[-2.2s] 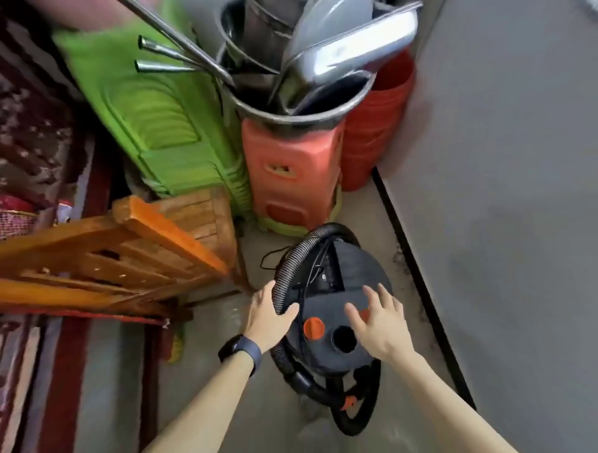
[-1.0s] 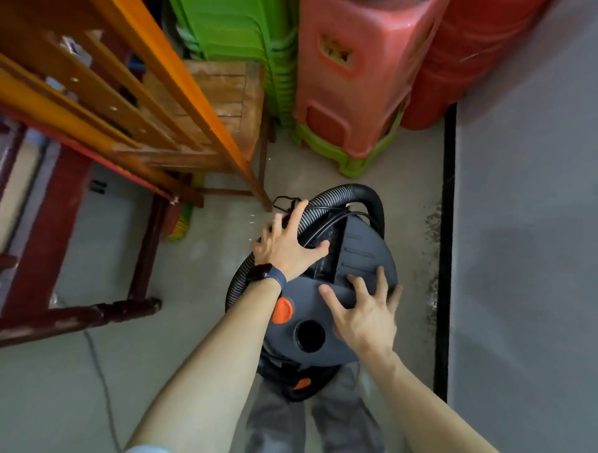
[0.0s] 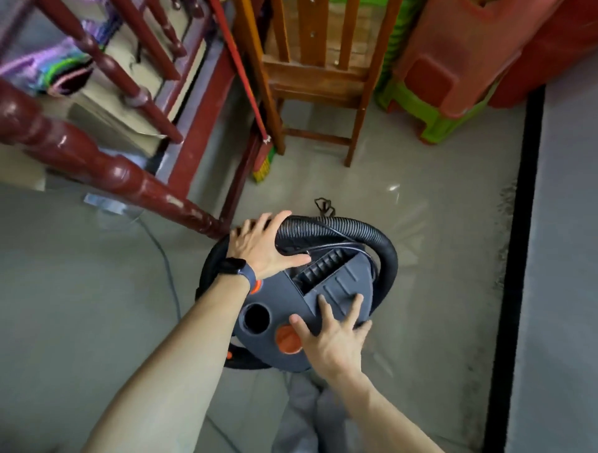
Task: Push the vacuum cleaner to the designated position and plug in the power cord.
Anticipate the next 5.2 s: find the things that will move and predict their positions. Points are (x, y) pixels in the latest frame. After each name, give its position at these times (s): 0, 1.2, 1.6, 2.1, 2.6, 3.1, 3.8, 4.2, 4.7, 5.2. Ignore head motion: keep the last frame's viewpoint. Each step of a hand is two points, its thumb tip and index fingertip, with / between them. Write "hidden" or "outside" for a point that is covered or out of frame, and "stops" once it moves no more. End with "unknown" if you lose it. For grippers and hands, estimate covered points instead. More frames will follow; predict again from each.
grey canister vacuum cleaner: (297, 299) (186, 330) (184, 335) (185, 328) stops
black power cord with plug: (322, 245) (175, 298) (161, 307) (139, 317) outside outside outside outside outside outside
black ribbed vacuum hose with nozzle: (308, 229) (194, 264) (198, 262) (139, 285) stops
left hand: (309, 256)/(289, 211) (166, 299)/(162, 256) (159, 302)/(154, 255) (121, 319)/(113, 307) outside outside outside outside/(22, 366) outside outside
right hand: (292, 313)/(322, 293) (125, 383)/(185, 345) (158, 321)/(178, 335) (156, 328)/(203, 277) outside outside outside outside outside outside

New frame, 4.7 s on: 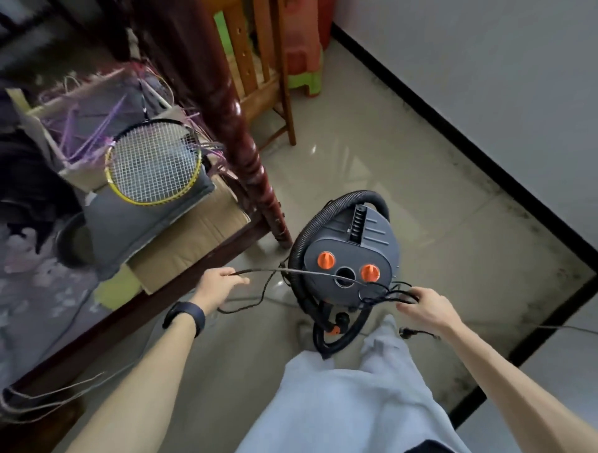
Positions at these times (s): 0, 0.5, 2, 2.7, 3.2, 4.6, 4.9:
black power cord with plug: (369, 291) (371, 331) outside outside (148, 345) (210, 319) (208, 321)
left hand: (248, 280)/(237, 277) (221, 286)/(209, 296) outside outside (74, 402)/(78, 413) (173, 316)/(177, 323) (175, 314)/(180, 317)
right hand: (399, 305)/(399, 304) (407, 327)/(428, 354) (160, 452)/outside (151, 412)/(146, 429) (179, 364)/(191, 342) (207, 285)/(215, 272) (202, 307)/(208, 305)

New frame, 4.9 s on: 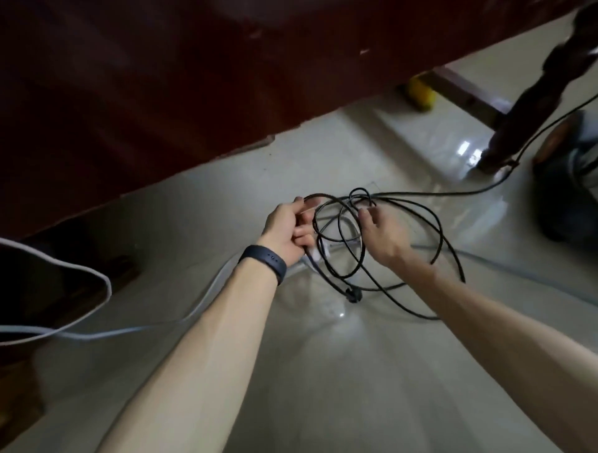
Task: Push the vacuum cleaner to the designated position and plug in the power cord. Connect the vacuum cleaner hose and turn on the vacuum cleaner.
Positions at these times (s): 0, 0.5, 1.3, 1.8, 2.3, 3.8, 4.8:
black power cord with plug: (374, 243) (377, 238) (375, 232) (392, 235) (391, 236) (390, 240) (410, 236)
white power strip: (304, 262) (304, 262) (287, 262) (301, 281) (299, 282) (302, 272) hidden
left hand: (305, 204)/(321, 206) (256, 213)/(267, 208) (248, 243)/(257, 257) (288, 304)/(278, 287) (287, 303)/(282, 284) (275, 285)/(275, 272) unknown
right hand: (359, 213)/(362, 220) (292, 336)/(308, 330) (315, 254)/(313, 284) (302, 261)/(306, 264) (308, 263)/(309, 271) (291, 276)/(295, 279) unknown

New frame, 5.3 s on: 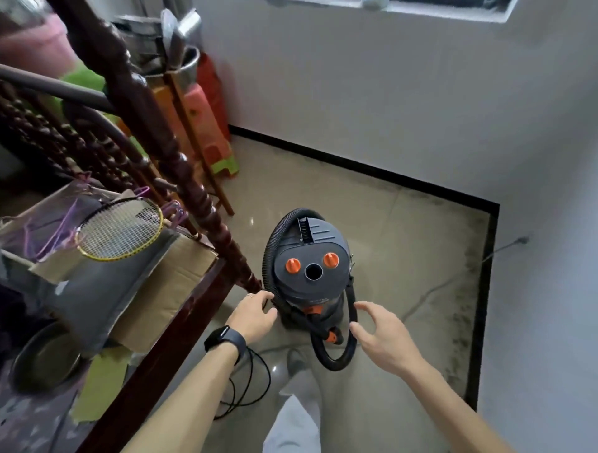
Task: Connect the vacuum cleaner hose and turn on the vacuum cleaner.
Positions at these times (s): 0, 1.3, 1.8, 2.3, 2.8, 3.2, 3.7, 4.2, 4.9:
black ribbed vacuum hose with nozzle: (273, 280) (334, 213) (407, 254) (403, 236) (455, 232) (432, 242) (400, 247) (384, 263) (382, 267)
left hand: (275, 308)/(273, 295) (323, 226)/(327, 216) (382, 258)/(379, 252) (431, 205)/(427, 202) (432, 248)/(407, 262) (383, 237)/(378, 230) (331, 217)/(343, 198) (309, 246)/(300, 248) (307, 244)/(299, 251)
right hand: (353, 325)/(354, 305) (343, 202)/(336, 221) (436, 216)/(425, 222) (402, 266)/(396, 262) (450, 222)/(452, 232) (420, 236)/(402, 236) (364, 244)/(372, 240) (332, 230)/(340, 238) (334, 230)/(342, 240)

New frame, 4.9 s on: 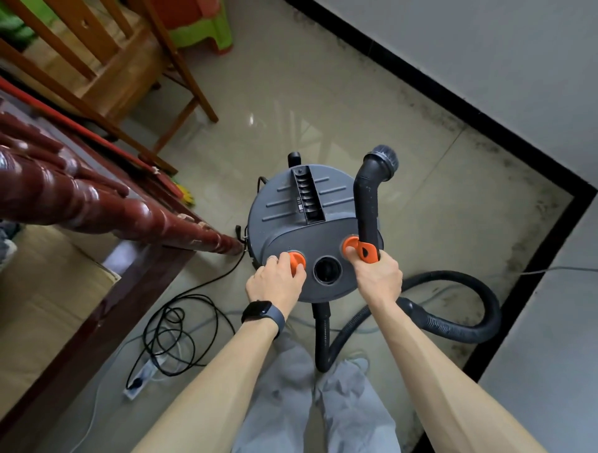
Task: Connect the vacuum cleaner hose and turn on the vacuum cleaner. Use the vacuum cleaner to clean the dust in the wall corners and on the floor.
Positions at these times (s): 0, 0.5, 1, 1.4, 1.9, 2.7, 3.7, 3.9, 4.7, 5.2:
grey canister vacuum cleaner: (313, 234) (313, 234) (313, 234) (313, 234) (310, 169) (288, 159) (277, 166) (279, 162) (294, 96) (294, 96)
black ribbed vacuum hose with nozzle: (413, 313) (419, 309) (427, 321) (439, 268) (448, 206) (354, 109) (353, 81) outside outside outside
left hand: (299, 261)/(284, 263) (299, 262)/(287, 257) (292, 249)/(285, 261) (299, 211)/(289, 223) (296, 139)/(311, 123) (274, 145)/(268, 133) (273, 157)/(261, 157) (277, 150)/(250, 137) outside outside
right hand: (352, 244)/(361, 265) (351, 244)/(364, 264) (365, 256)/(374, 268) (364, 213)/(374, 220) (366, 167)/(376, 168) (323, 102)/(333, 104) (277, 97)/(291, 95) outside outside outside

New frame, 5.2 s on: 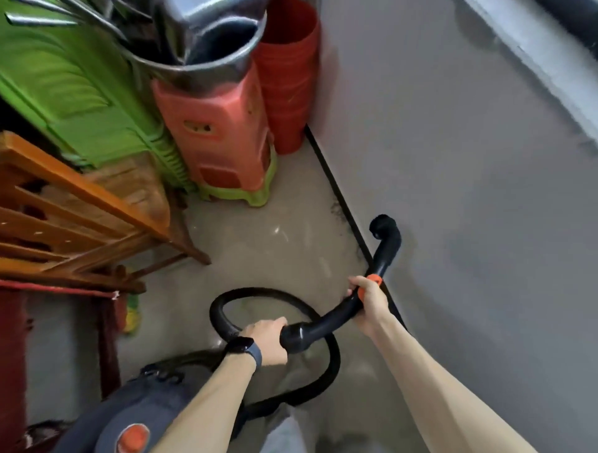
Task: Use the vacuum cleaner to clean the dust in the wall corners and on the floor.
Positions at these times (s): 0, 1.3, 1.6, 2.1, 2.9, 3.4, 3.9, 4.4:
black ribbed vacuum hose with nozzle: (304, 334) (278, 277) (272, 274) (265, 286) (265, 274) (263, 273) (293, 246) (302, 222)
left hand: (285, 356)/(286, 334) (280, 282)/(277, 283) (279, 274)/(277, 274) (270, 288)/(268, 289) (257, 253)/(253, 249) (250, 242)/(247, 247) (301, 245)/(299, 242) (307, 225)/(303, 222)
right hand: (346, 283)/(356, 287) (302, 253)/(301, 257) (290, 244)/(289, 248) (290, 262)/(286, 269) (280, 226)/(288, 231) (263, 217)/(266, 222) (309, 205)/(310, 210) (307, 196)/(308, 198)

